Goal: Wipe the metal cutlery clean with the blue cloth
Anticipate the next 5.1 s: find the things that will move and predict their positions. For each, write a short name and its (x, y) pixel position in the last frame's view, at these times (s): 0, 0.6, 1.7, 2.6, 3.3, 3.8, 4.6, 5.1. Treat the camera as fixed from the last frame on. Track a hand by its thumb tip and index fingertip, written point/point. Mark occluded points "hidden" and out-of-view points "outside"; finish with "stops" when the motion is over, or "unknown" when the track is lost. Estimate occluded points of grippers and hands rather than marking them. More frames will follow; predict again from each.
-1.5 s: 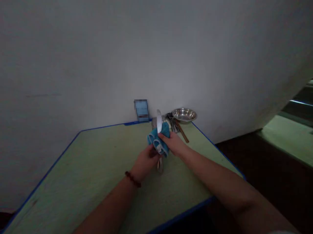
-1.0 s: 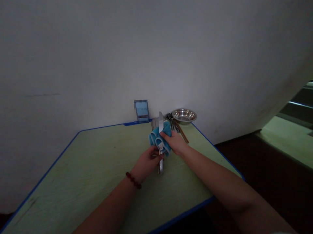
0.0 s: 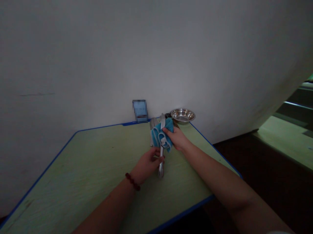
silver table knife: (162, 145) (163, 145) (166, 147) (167, 148) (168, 148) (167, 146) (157, 137) (158, 138)
blue cloth: (162, 134) (165, 132) (169, 128) (172, 126) (174, 125) (174, 124) (165, 131) (159, 136)
left hand: (164, 157)/(165, 154) (165, 159)/(165, 155) (166, 164)/(167, 161) (166, 165)/(167, 162) (168, 166)/(169, 162) (167, 163)/(168, 160) (162, 151)/(163, 147) (162, 151)/(164, 150)
right hand: (162, 129)/(161, 131) (165, 126)/(164, 128) (170, 121)/(170, 123) (173, 119)/(173, 122) (175, 119)/(174, 120) (177, 118)/(176, 119) (169, 122)/(166, 125) (160, 129)/(159, 132)

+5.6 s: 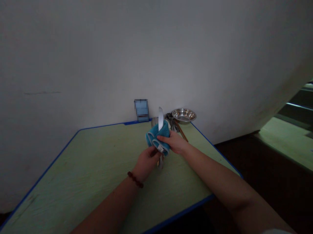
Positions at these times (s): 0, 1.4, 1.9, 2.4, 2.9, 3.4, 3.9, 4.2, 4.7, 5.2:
silver table knife: (160, 137) (163, 140) (165, 141) (166, 141) (168, 142) (168, 142) (169, 144) stops
blue cloth: (158, 137) (162, 134) (164, 132) (166, 130) (169, 128) (170, 127) (172, 125) (172, 125) (173, 124) (175, 123)
left hand: (164, 151)/(165, 152) (165, 153)/(166, 153) (166, 154)/(168, 151) (166, 156)/(168, 151) (167, 157)/(169, 153) (167, 158)/(170, 154) (167, 159)/(169, 156) stops
right hand: (157, 137)/(157, 135) (161, 131)/(161, 129) (164, 128)/(163, 127) (166, 126)/(166, 125) (169, 123)/(169, 123) (170, 122)/(170, 122) (172, 121)/(172, 121) (173, 120)/(173, 120) (174, 120)/(174, 121) (176, 119)/(176, 120)

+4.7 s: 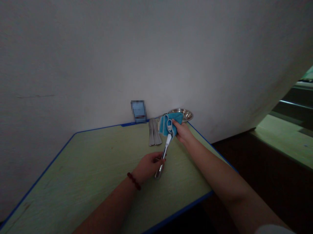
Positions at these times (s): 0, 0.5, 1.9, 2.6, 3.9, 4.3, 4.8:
silver table knife: (167, 144) (168, 144) (168, 145) (164, 143) (157, 140) (157, 138) (157, 135)
blue cloth: (171, 124) (172, 123) (177, 120) (181, 120) (178, 121) (177, 121) (170, 125)
left hand: (165, 160)/(168, 157) (165, 161)/(168, 158) (165, 161)/(168, 159) (164, 157)/(165, 155) (159, 149)/(161, 147) (160, 148)/(161, 145) (159, 147)/(161, 144)
right hand: (171, 120)/(171, 121) (173, 119)/(173, 119) (178, 116)/(178, 116) (184, 116)/(183, 116) (182, 116)/(180, 116) (181, 116)/(179, 116) (172, 118)/(169, 119)

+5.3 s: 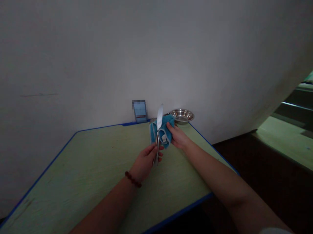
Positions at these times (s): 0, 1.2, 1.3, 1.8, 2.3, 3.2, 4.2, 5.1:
silver table knife: (158, 133) (160, 135) (160, 135) (162, 136) (164, 138) (167, 139) (166, 139) (163, 137)
blue cloth: (162, 131) (158, 135) (158, 135) (162, 131) (165, 127) (172, 121) (171, 122) (162, 130)
left hand: (160, 147)/(162, 144) (162, 148)/(164, 148) (162, 148)/(164, 148) (163, 149)/(165, 151) (163, 151)/(166, 148) (162, 154)/(166, 153) (161, 153)/(165, 154) (162, 150)/(165, 150)
right hand: (166, 122)/(163, 126) (159, 132)/(158, 134) (159, 132)/(158, 133) (164, 127)/(162, 126) (168, 122)/(167, 123) (175, 115)/(175, 116) (172, 119)/(171, 118) (163, 128)/(162, 125)

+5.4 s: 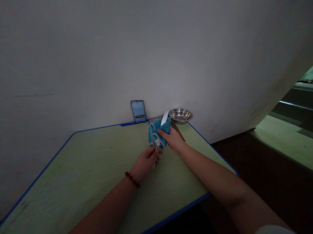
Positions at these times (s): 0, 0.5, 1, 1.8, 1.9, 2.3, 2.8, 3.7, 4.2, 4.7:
silver table knife: (159, 138) (162, 139) (164, 139) (167, 138) (167, 138) (166, 139) (162, 138) (158, 135) stops
blue cloth: (159, 133) (162, 129) (168, 124) (172, 120) (172, 120) (170, 122) (162, 128) (156, 134) (158, 133) (160, 130)
left hand: (159, 149)/(162, 152) (160, 151)/(163, 152) (160, 153)/(163, 152) (160, 155)/(163, 153) (160, 155)/(163, 154) (159, 155)/(163, 154) (160, 152)/(163, 150) (158, 149)/(161, 150) (158, 148)/(161, 150) (157, 150)/(159, 145)
right hand: (158, 131)/(158, 128) (163, 125)/(162, 123) (168, 120)/(168, 119) (174, 117)/(174, 115) (175, 116)/(175, 115) (172, 117)/(172, 118) (164, 124)/(162, 124) (158, 132)/(156, 131) (159, 130)/(157, 128) (161, 127)/(160, 126)

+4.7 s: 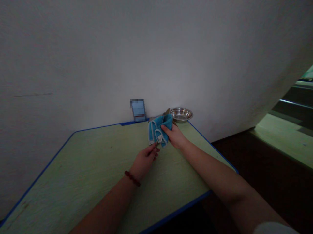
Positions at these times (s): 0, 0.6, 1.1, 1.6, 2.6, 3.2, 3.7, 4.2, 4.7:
blue cloth: (160, 129) (161, 128) (170, 121) (173, 117) (170, 117) (173, 115) (171, 116) (169, 117) (170, 120)
left hand: (157, 149)/(160, 144) (158, 150)/(158, 144) (158, 148)/(161, 151) (158, 148)/(160, 149) (159, 149)/(161, 150) (155, 151)/(159, 147) (156, 150)/(160, 148) (159, 149)/(162, 150) (160, 149)/(162, 146)
right hand: (162, 126)/(160, 125) (163, 125)/(161, 124) (171, 118)/(170, 116) (172, 119)/(176, 110) (172, 123)/(167, 116) (175, 122)/(170, 113) (173, 123)/(168, 114) (171, 124)/(165, 116) (172, 123)/(168, 113)

